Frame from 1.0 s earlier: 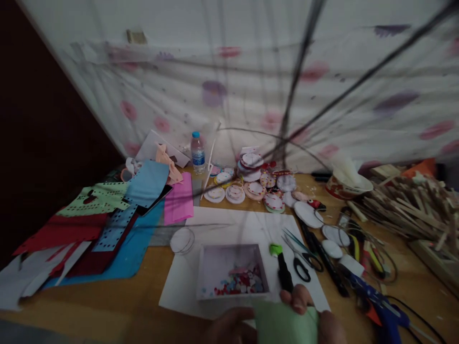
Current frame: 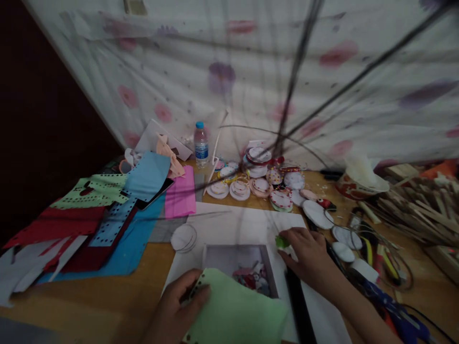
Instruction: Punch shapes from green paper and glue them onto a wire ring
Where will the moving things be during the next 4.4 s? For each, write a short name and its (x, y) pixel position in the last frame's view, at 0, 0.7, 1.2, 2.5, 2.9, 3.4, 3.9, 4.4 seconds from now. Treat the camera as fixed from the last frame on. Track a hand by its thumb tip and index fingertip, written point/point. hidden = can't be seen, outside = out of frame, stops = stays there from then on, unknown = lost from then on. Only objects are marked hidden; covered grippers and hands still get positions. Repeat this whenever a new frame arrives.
light green paper sheet: (235, 312) (233, 325) (232, 327) (229, 323) (232, 329) stops
small green craft punch: (282, 242) (250, 284) (250, 288) (245, 287) (239, 285) (238, 284) (240, 284) (240, 280)
left hand: (210, 288)/(211, 293) (226, 285)/(229, 296) (223, 284)/(227, 295) (218, 282)/(223, 291) (223, 286)/(228, 297) (223, 284)/(228, 296) (225, 286)/(230, 301) (243, 307)/(242, 264)
right hand: (285, 249)/(281, 240) (254, 301)/(250, 288) (255, 307)/(247, 291) (246, 300)/(243, 291) (239, 305)/(239, 292) (234, 304)/(232, 291) (233, 300)/(236, 292) (238, 295)/(230, 283)

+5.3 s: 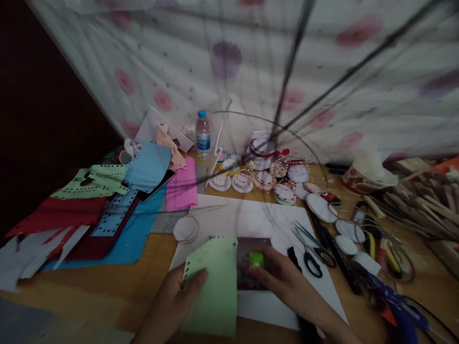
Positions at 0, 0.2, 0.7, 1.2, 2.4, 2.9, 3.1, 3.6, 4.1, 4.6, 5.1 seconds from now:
light green paper sheet: (214, 287) (216, 294) (216, 287) (219, 288) (223, 288) (220, 284) (221, 285) (221, 284) (222, 285) (218, 283) (218, 283)
small green craft punch: (256, 260) (255, 287) (251, 262) (248, 262) (251, 264) (244, 270) (245, 268) (243, 269) (246, 278) stops
left hand: (208, 268)/(211, 264) (209, 278)/(210, 272) (209, 275)/(212, 272) (210, 277)/(212, 277) (217, 279)/(219, 275) (214, 273)/(215, 276) (216, 274)/(217, 273) (215, 271)/(216, 268) (216, 271)/(216, 268) (211, 264)/(211, 261) (213, 264)/(212, 265)
right hand: (251, 268)/(248, 264) (255, 303)/(247, 293) (247, 268)/(240, 256) (244, 269)/(240, 257) (247, 269)/(246, 252) (243, 277)/(236, 262) (243, 275)/(236, 264) (240, 279)/(234, 265) (242, 287)/(236, 268) stops

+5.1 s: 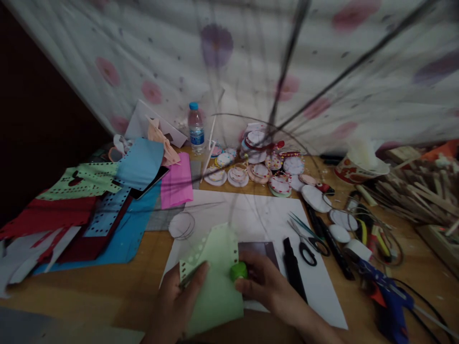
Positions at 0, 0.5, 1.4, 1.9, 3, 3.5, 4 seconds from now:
light green paper sheet: (214, 279) (211, 275) (213, 262) (210, 260) (196, 250) (199, 253) (217, 254)
small green craft punch: (239, 272) (239, 275) (242, 266) (238, 272) (245, 260) (256, 257) (252, 250)
left hand: (208, 260)/(208, 260) (205, 252)/(203, 249) (211, 259)/(210, 253) (207, 255)/(204, 250) (192, 251)/(188, 246) (196, 248)/(190, 243) (224, 276)/(224, 278)
right hand: (234, 282)/(230, 262) (234, 284)/(231, 265) (236, 272)/(233, 262) (235, 285)/(229, 263) (241, 269)/(237, 255) (252, 269)/(246, 253) (246, 260)/(242, 244)

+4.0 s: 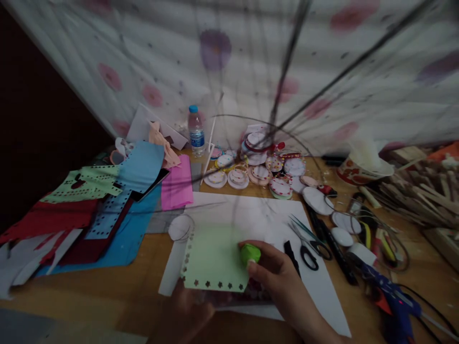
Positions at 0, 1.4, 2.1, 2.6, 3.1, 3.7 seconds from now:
light green paper sheet: (215, 258) hidden (205, 268) (205, 263) (204, 257) (207, 260)
small green craft punch: (250, 254) (243, 274) (239, 285) (240, 283) (243, 274) (243, 270)
right hand: (244, 265)/(241, 248) (239, 283)/(229, 269) (243, 293)/(230, 275) (241, 293)/(230, 272) (240, 274)/(235, 280) (245, 263)/(234, 270)

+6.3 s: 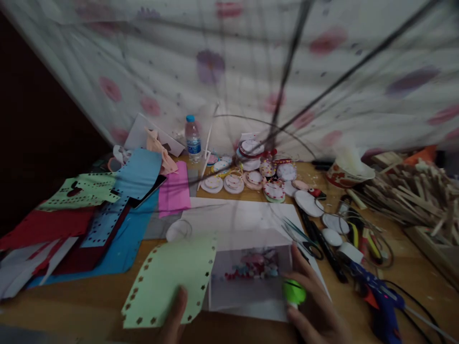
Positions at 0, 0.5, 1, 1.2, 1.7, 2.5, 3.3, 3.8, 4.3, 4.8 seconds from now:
small white box of paper shapes: (251, 274) (241, 273) (244, 263) stops
light green paper sheet: hidden (170, 242) (78, 186) (97, 173) stops
small green craft punch: (293, 292) (280, 264) (317, 281) (326, 284) (272, 220) stops
black utility knife: (283, 268) (283, 268) (283, 268) (283, 268) (283, 268) (311, 277) (280, 297) (286, 290) (265, 285) (277, 279)
right hand: (283, 300)/(280, 275) (276, 270)/(274, 250) (308, 287)/(312, 271) (318, 290)/(324, 274) (272, 222)/(271, 214) (296, 281)/(294, 263) (255, 278)/(253, 285) (263, 283)/(260, 278) (243, 279)/(244, 275) (255, 261)/(254, 263)

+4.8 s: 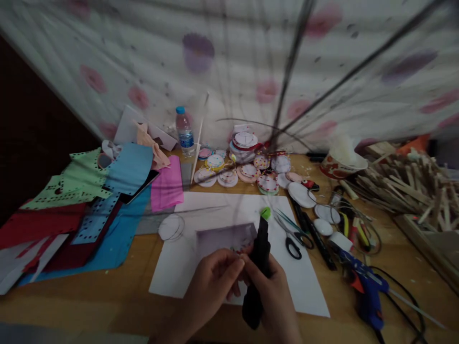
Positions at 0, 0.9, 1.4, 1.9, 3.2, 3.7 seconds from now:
black utility knife: (257, 272) (252, 285) (283, 280) (327, 289) (303, 285) (249, 276)
left hand: (243, 257)/(243, 274) (238, 271)/(243, 275) (231, 270)/(237, 266) (218, 260)/(223, 258) (231, 257)/(229, 248) (226, 267)/(227, 260)
right hand: (243, 254)/(243, 255) (238, 267)/(239, 270) (267, 261)/(270, 263) (300, 286)/(301, 280) (287, 264)/(286, 264) (230, 256)/(232, 263)

